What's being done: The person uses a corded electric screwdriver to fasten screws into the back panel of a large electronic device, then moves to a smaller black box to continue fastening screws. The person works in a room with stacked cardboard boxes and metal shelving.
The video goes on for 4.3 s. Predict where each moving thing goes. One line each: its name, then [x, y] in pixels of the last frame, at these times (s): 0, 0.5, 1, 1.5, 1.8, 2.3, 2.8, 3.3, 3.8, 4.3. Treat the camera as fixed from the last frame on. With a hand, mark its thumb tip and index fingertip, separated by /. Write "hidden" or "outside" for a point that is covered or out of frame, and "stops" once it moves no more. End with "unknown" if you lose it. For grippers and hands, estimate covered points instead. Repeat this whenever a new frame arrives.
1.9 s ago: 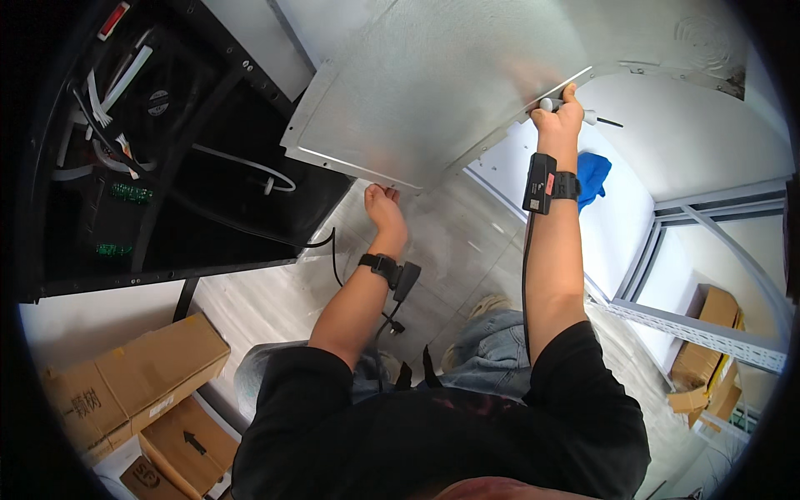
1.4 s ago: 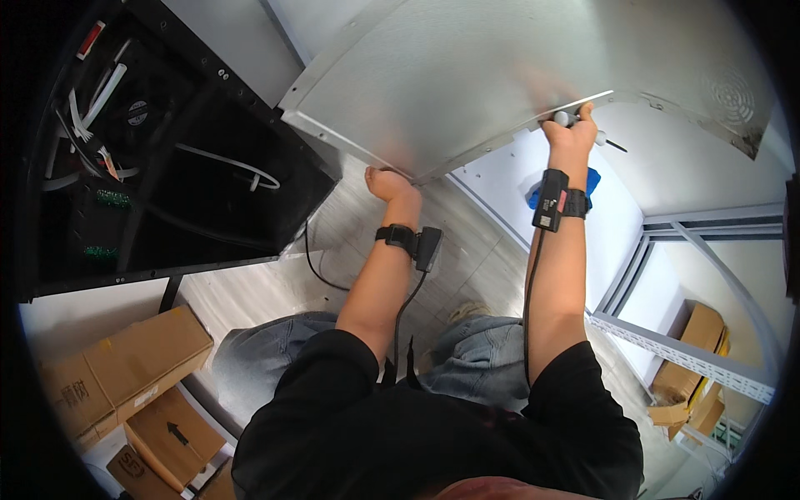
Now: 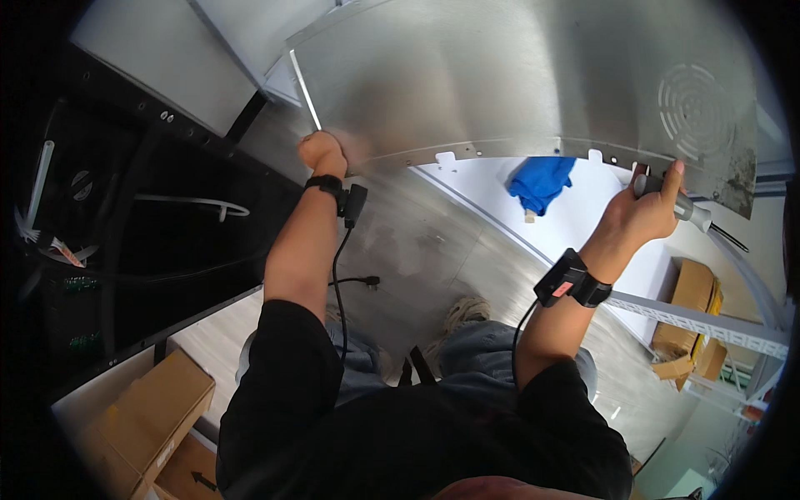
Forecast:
gray sheet-metal panel with round vent: [519, 81] [467, 75] [453, 90] [430, 85] [406, 81] [417, 86] [424, 93] [460, 6] stops
gray-handled screwdriver: [685, 207] [640, 150] [622, 166] [582, 149] [541, 128] [512, 121] [499, 141] [485, 164] [495, 174] [501, 188]
left hand: [302, 138]/[305, 137] [291, 100]/[291, 106] [297, 88]/[296, 94] [344, 116]/[352, 129] [356, 105]/[365, 111] [362, 91]/[370, 98] [358, 103]/[366, 109] [400, 145]/[400, 143] [411, 158]/[411, 153] [415, 158]/[415, 152]
right hand: [680, 165]/[676, 167] [615, 115]/[623, 122] [595, 137]/[605, 141] [540, 120]/[556, 125] [495, 102]/[516, 109] [471, 105]/[496, 107] [468, 124]/[486, 126] [467, 151]/[475, 151] [471, 164]/[481, 163] [476, 181]/[485, 181]

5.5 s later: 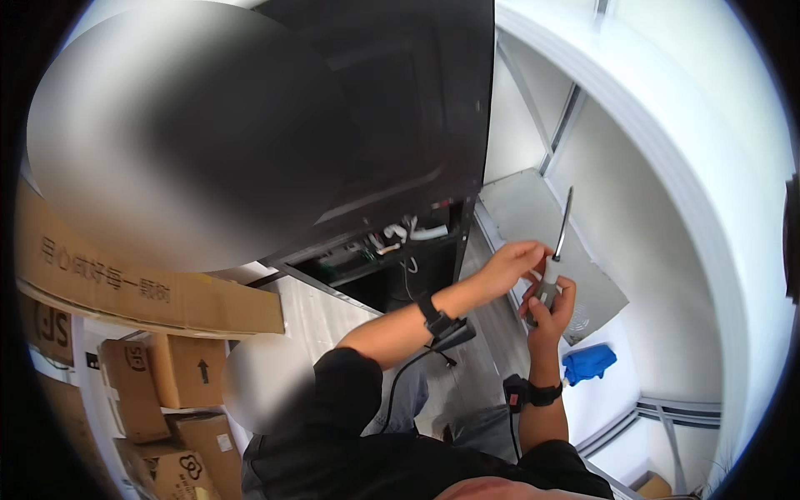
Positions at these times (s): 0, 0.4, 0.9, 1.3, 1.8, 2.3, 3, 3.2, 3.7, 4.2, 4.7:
gray-handled screwdriver: [551, 270] [606, 273] [420, 135] [295, 155] [285, 129] [312, 108] [294, 100] [302, 115] [312, 138] [315, 150] [326, 160]
left hand: [546, 246]/[557, 253] [521, 229]/[531, 179] [284, 52]/outside [305, 51]/[327, 6] [300, 46]/[324, 5] [297, 42]/[319, 3] [291, 47]/[314, 5] [283, 49]/[306, 8] [223, 66]/[232, 51] [313, 74]/[328, 102] [324, 73]/[342, 106]
right hand: [533, 298]/[550, 278] [599, 349]/[607, 290] [485, 309]/[507, 216] [295, 243]/[350, 201] [288, 206]/[329, 185] [375, 147]/[349, 179] [300, 122]/[346, 146] [299, 174]/[362, 140] [311, 149]/[325, 175] [247, 164]/[330, 170] [264, 238]/[354, 181]

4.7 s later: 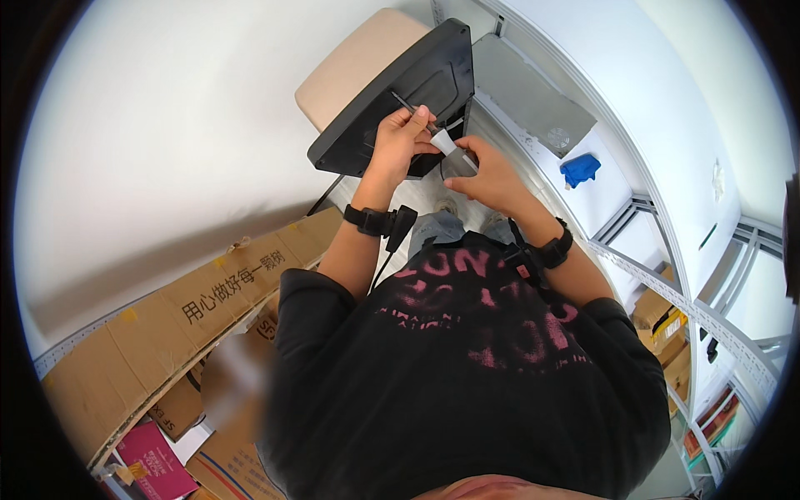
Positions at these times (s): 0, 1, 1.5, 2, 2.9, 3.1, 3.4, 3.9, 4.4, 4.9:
gray-handled screwdriver: [446, 144] [446, 147] [447, 151] [451, 146] [451, 148] [452, 148] [456, 147] [462, 148] [558, 173] [652, 185]
small screw: hidden hidden hidden hidden hidden hidden hidden [391, 94] [528, 93] hidden
left hand: [421, 108]/[432, 117] [421, 110]/[431, 116] [417, 108]/[432, 110] [417, 107]/[425, 101] [412, 106]/[419, 99] [410, 108]/[420, 98] [409, 107]/[420, 94] [403, 102]/[418, 92] [516, 88]/[526, 96] [630, 86]/[632, 95]
right hand: [450, 174]/[454, 144] [453, 180]/[454, 154] [462, 165]/[453, 158] [461, 171]/[457, 150] [461, 179]/[458, 152] [463, 180]/[460, 152] [463, 180]/[466, 145] [472, 183]/[475, 148] [554, 206]/[563, 179] [650, 210]/[658, 191]

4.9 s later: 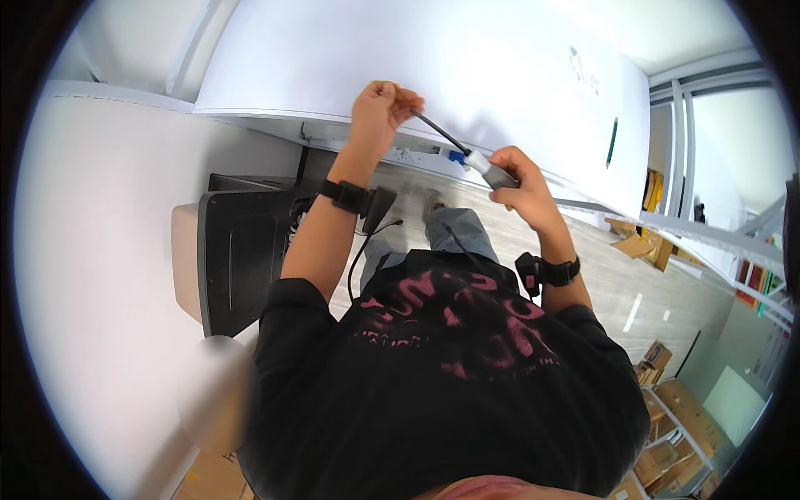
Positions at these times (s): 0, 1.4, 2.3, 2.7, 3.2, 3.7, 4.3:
gray-handled screwdriver: [480, 164] [316, 189] [278, 205] [274, 205] [274, 208] stops
left hand: [388, 82]/[398, 87] [247, 185]/[261, 170] [229, 197]/[232, 187] [225, 198]/[231, 189] [230, 194]/[235, 185] [229, 191]/[239, 181] [235, 191]/[245, 178]
right hand: [493, 194]/[493, 164] [344, 210]/[328, 179] [299, 208]/[290, 203] [295, 203]/[285, 204] [288, 216]/[283, 201] [288, 227]/[286, 204] [293, 222]/[290, 205]

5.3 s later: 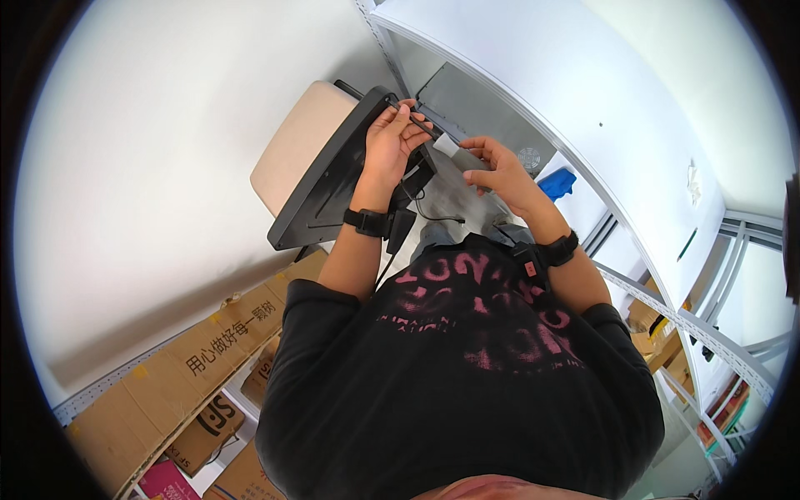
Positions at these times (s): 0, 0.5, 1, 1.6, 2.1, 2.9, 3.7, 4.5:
gray-handled screwdriver: [450, 149] [483, 157] [594, 196] [622, 198] [554, 182] [352, 274] [343, 272] [334, 276]
small screw: hidden [417, 105] [564, 116] [592, 123] stops
left hand: [403, 107]/[415, 103] [408, 101]/[427, 98] [555, 110]/[555, 114] [582, 128]/[583, 120] [484, 155]/[493, 152] [304, 242]/[317, 232] [294, 237]/[307, 230] [297, 234]/[308, 232]
right hand: [467, 175]/[462, 147] [502, 185]/[493, 157] [601, 222]/[600, 201] [629, 223]/[626, 203] [573, 211]/[561, 186] [370, 294]/[364, 273] [363, 284]/[351, 276] [348, 305]/[345, 279]

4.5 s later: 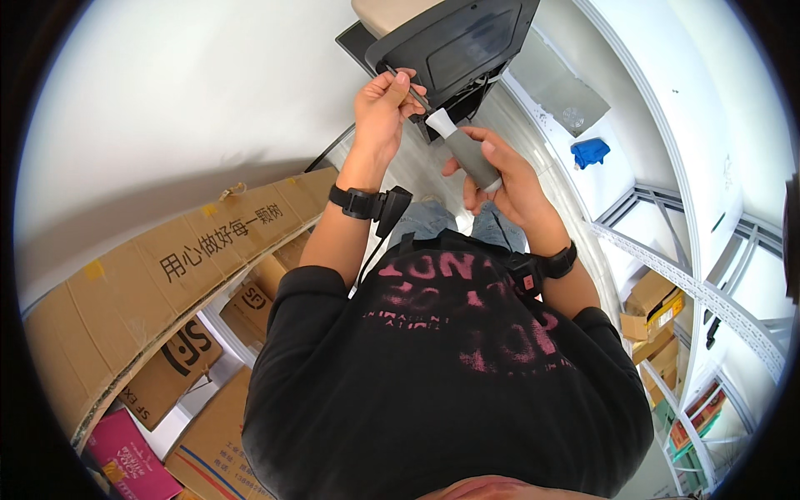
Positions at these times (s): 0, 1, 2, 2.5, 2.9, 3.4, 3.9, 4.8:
gray-handled screwdriver: [446, 129] [449, 132] [451, 139] [454, 140] [453, 138] [457, 141] [453, 137] [448, 135]
left hand: [403, 71]/[415, 76] [412, 82]/[423, 80] [421, 88]/[421, 73] [417, 87]/[419, 74] [417, 86]/[419, 71] [417, 87]/[422, 74] [412, 82]/[419, 71] [411, 80]/[421, 77]

